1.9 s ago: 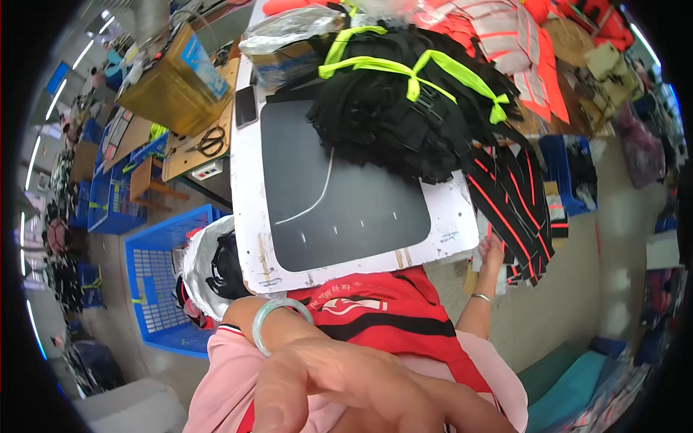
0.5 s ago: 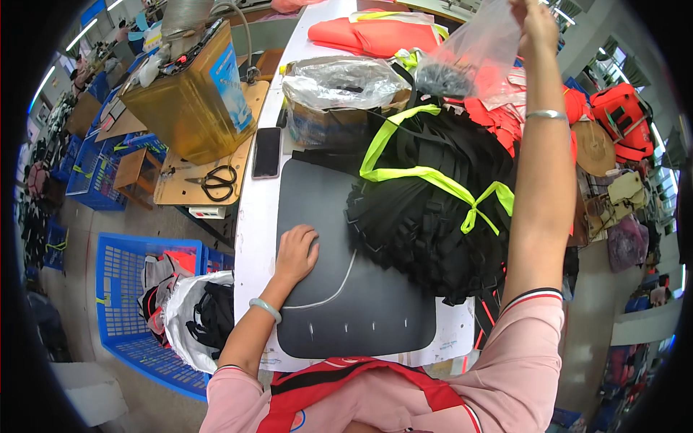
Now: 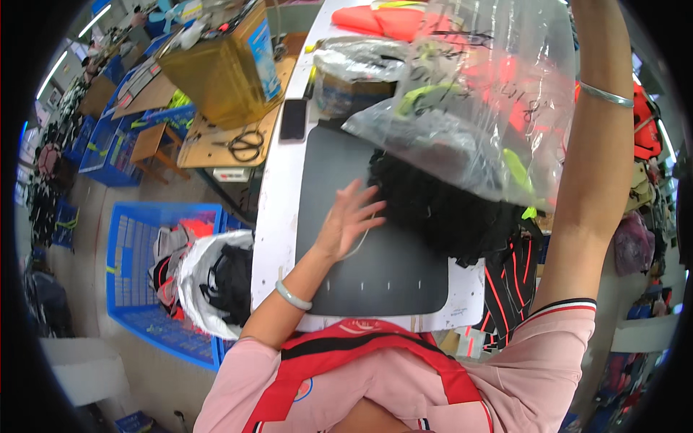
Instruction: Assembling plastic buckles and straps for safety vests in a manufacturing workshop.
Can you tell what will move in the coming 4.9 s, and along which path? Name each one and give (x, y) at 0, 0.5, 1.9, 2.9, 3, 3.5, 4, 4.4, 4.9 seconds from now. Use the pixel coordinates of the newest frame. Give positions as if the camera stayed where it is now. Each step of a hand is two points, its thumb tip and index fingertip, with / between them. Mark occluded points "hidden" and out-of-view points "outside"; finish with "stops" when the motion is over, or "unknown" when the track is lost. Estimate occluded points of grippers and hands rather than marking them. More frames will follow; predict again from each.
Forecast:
large clear plastic bag: (428, 67) (355, 109) (356, 219) (406, 122) (385, 114) (363, 113) (354, 112) stops
small clear bag of black buckles: (393, 91) (311, 141) (306, 207) (405, 19) (418, 23) (418, 217) (352, 239) (347, 260) (347, 260)
left hand: (339, 189)/(361, 181) (260, 162)/(304, 150) (276, 202)/(293, 188) (318, 124)/(322, 123) (329, 133)/(313, 127) (357, 137)/(350, 127) (307, 162)/(307, 156) (255, 153)/(247, 143) (252, 161)/(250, 157)

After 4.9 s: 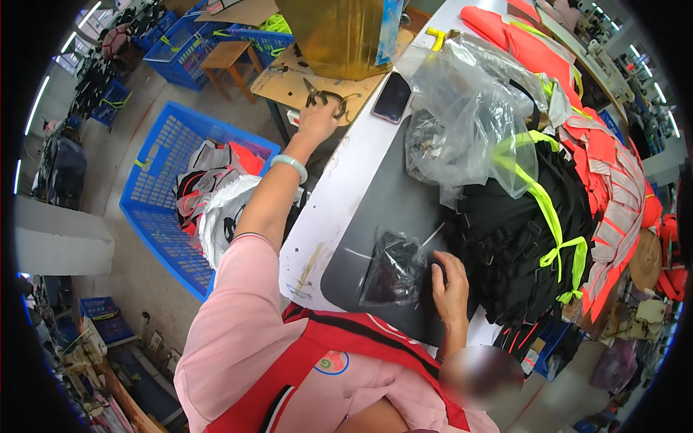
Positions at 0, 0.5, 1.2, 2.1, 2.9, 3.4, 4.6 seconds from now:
small clear bag of black buckles: (394, 270) (394, 270) (394, 270) (383, 221) (391, 222) (390, 215) (394, 229)
black-handled scissors: (323, 100) (320, 153) (380, 296) (411, 322) (409, 284) (404, 277) (406, 300)
left hand: (332, 119)/(331, 114) (311, 167)/(321, 161) (344, 323)/(354, 320) (360, 187)/(357, 198) (398, 231)/(406, 211) (398, 234)/(408, 213) (401, 246)/(403, 243)
right hand: (438, 267)/(438, 256) (396, 263)/(392, 253) (369, 311)/(361, 294) (413, 326)/(397, 326) (413, 282)/(392, 295) (399, 279)/(392, 287) (410, 302)/(389, 311)

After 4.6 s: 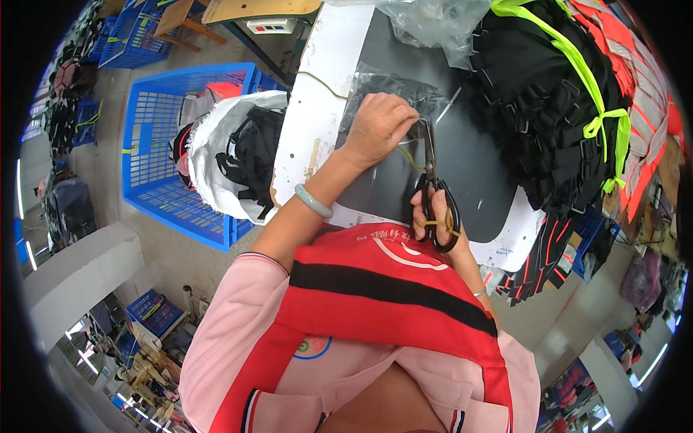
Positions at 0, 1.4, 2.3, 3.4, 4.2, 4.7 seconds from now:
small clear bag of black buckles: (398, 103) (406, 122) (413, 128) (408, 146) (400, 150) (393, 152)
black-handled scissors: (432, 186) (446, 208) (430, 195) (461, 198) (445, 181) (403, 171)
left hand: (412, 122)/(414, 117) (426, 150)/(421, 145) (429, 161)/(427, 158) (407, 129)/(424, 121) (409, 160)/(406, 158) (426, 148)/(425, 145)
right hand: (438, 188)/(415, 204) (460, 209)/(429, 226) (445, 187)/(409, 202) (456, 217)/(466, 209) (455, 203)/(475, 180) (414, 192)/(433, 171)

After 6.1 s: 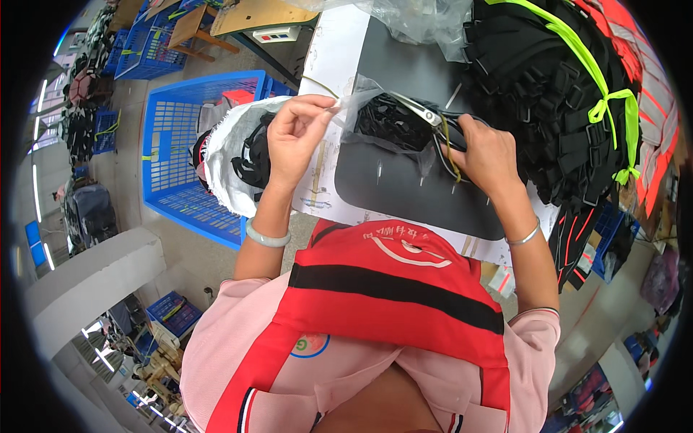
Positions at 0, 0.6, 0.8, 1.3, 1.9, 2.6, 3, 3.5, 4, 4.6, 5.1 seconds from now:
small clear bag of black buckles: (392, 122) (392, 118) (392, 121) (391, 105) (391, 105) (391, 105) (391, 105) (391, 105) (391, 105) (391, 105) (397, 105)
black-handled scissors: (435, 121) (435, 132) (433, 117) (433, 113) (412, 167) (391, 132) (395, 167) (302, 111) (285, 20) (267, 12) (267, 12)
left hand: (328, 116)/(325, 110) (365, 98)/(362, 88) (367, 112)/(367, 103) (331, 98)/(336, 97) (343, 52)/(345, 53) (382, 54)/(384, 58) (347, 40)/(351, 23) (305, 126)/(311, 115) (279, 17)/(282, 17) (299, 20)/(296, 19) (371, 81)/(365, 73)
right hand: (446, 146)/(468, 134) (430, 127)/(441, 160) (423, 113)/(445, 147) (426, 117)/(447, 139) (409, 187)/(412, 194) (395, 148)/(421, 142) (395, 186)/(393, 180) (302, 137)/(303, 129) (388, 163)/(379, 155) (463, 128)/(466, 119) (421, 136)/(440, 118)

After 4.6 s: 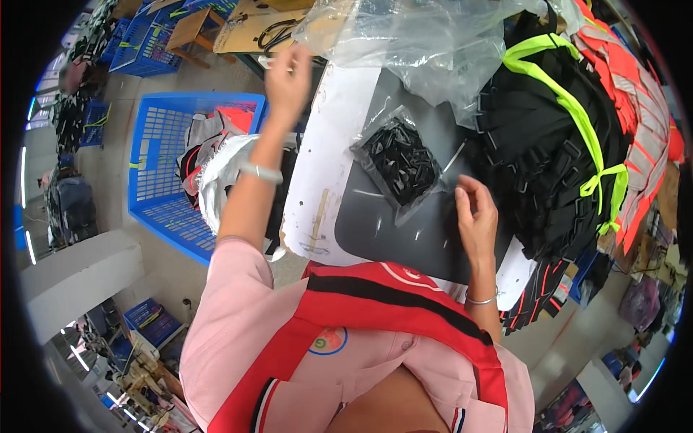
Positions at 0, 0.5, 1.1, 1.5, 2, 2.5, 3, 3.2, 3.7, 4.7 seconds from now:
small clear bag of black buckles: (400, 161) (400, 160) (411, 170) (420, 177) (404, 174) stops
black webbing strap: hidden hidden hidden hidden hidden (511, 164) (446, 235) (417, 241) (397, 253) (394, 262)
left hand: (309, 57)/(306, 54) (375, 131)/(370, 121) (391, 127)/(393, 135) (384, 138)/(391, 142) (386, 187)/(384, 156) (418, 202)/(417, 171) (356, 225)/(354, 217) (298, 201)/(301, 198) (387, 187)/(384, 173) (391, 189)/(392, 190)
right hand: (461, 190)/(464, 180) (419, 193)/(439, 173) (443, 191)/(448, 176) (457, 188)/(458, 173) (472, 175)/(485, 153) (497, 182)/(494, 192) (591, 245)/(579, 244) (585, 263)/(578, 267) (428, 230)/(427, 229) (420, 210)/(423, 210)

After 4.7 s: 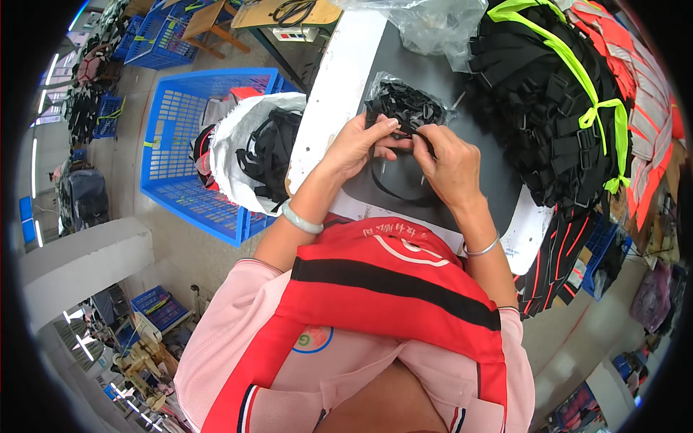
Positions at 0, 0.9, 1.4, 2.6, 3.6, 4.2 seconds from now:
black webbing strap: (398, 195) (400, 218) (409, 218) (426, 212) (446, 208) (423, 206)
black plastic buckle: (402, 134) (415, 172) (416, 168) (433, 169) (441, 195) hidden
left hand: (394, 121)/(395, 125) (407, 171)/(410, 163) (418, 161)/(420, 167) (427, 216)/(444, 165) (425, 208)/(436, 182) (412, 196)/(407, 203)
right hand: (422, 138)/(426, 138) (426, 183)/(426, 178) (427, 173)/(431, 166) (452, 178)/(440, 168) (456, 192)/(460, 201) (406, 205)/(420, 184)

